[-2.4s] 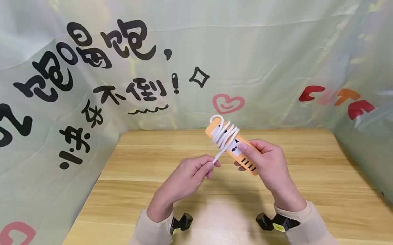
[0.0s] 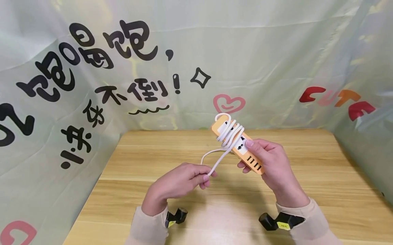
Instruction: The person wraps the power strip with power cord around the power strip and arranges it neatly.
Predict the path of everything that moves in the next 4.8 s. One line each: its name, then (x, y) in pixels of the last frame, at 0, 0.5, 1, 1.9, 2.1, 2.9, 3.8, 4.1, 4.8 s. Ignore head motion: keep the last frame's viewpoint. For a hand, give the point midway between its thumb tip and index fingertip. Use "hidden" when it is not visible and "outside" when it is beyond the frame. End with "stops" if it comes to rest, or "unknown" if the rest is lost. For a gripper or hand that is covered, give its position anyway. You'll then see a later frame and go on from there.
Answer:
orange power strip with white cord: (239, 145) (238, 146) (240, 144) (229, 163) (225, 170) (222, 193) (221, 191) (220, 187) (220, 166)
left hand: (215, 181) (212, 177) (210, 169) (207, 171) (203, 169) (209, 167) (210, 169) (213, 170) (214, 167)
right hand: (247, 145) (246, 147) (247, 145) (237, 164) (234, 171) (231, 194) (230, 192) (229, 188) (228, 168)

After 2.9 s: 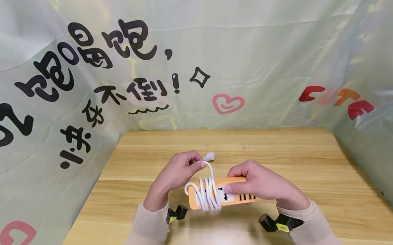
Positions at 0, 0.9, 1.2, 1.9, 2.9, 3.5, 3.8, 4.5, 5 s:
orange power strip with white cord: (221, 193) (221, 190) (220, 186) (219, 166) (223, 150) (225, 150) (229, 147) stops
left hand: (208, 166) (210, 169) (212, 169) (214, 166) (219, 168) (219, 165) (222, 164) (218, 168) (218, 170)
right hand: (230, 193) (230, 192) (229, 187) (227, 167) (232, 156) (233, 153) (237, 150) stops

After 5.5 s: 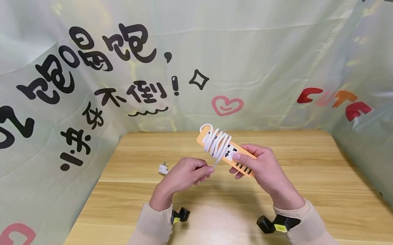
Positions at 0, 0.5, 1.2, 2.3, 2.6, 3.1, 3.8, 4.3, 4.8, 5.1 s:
orange power strip with white cord: (227, 152) (230, 148) (219, 179) (220, 182) (221, 171) (219, 162) (220, 158) (222, 155) (226, 151) (226, 149)
left hand: (214, 175) (217, 174) (209, 175) (212, 169) (214, 165) (217, 168) (218, 169) (219, 170) (227, 169) (226, 166)
right hand: (235, 155) (238, 154) (230, 181) (230, 185) (231, 177) (229, 169) (230, 164) (231, 160) (235, 155) (235, 154)

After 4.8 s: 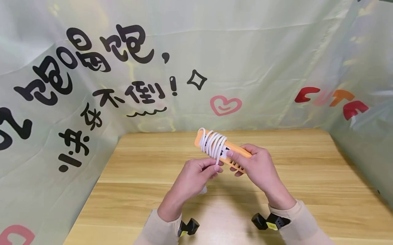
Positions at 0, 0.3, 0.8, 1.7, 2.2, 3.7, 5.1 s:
orange power strip with white cord: (224, 150) (224, 149) (227, 147) (220, 173) (221, 213) (218, 171) (223, 170)
left hand: (225, 169) (225, 165) (214, 171) (208, 181) (213, 194) (224, 167) (226, 170)
right hand: (233, 155) (233, 153) (235, 151) (231, 175) (234, 208) (227, 174) (233, 176)

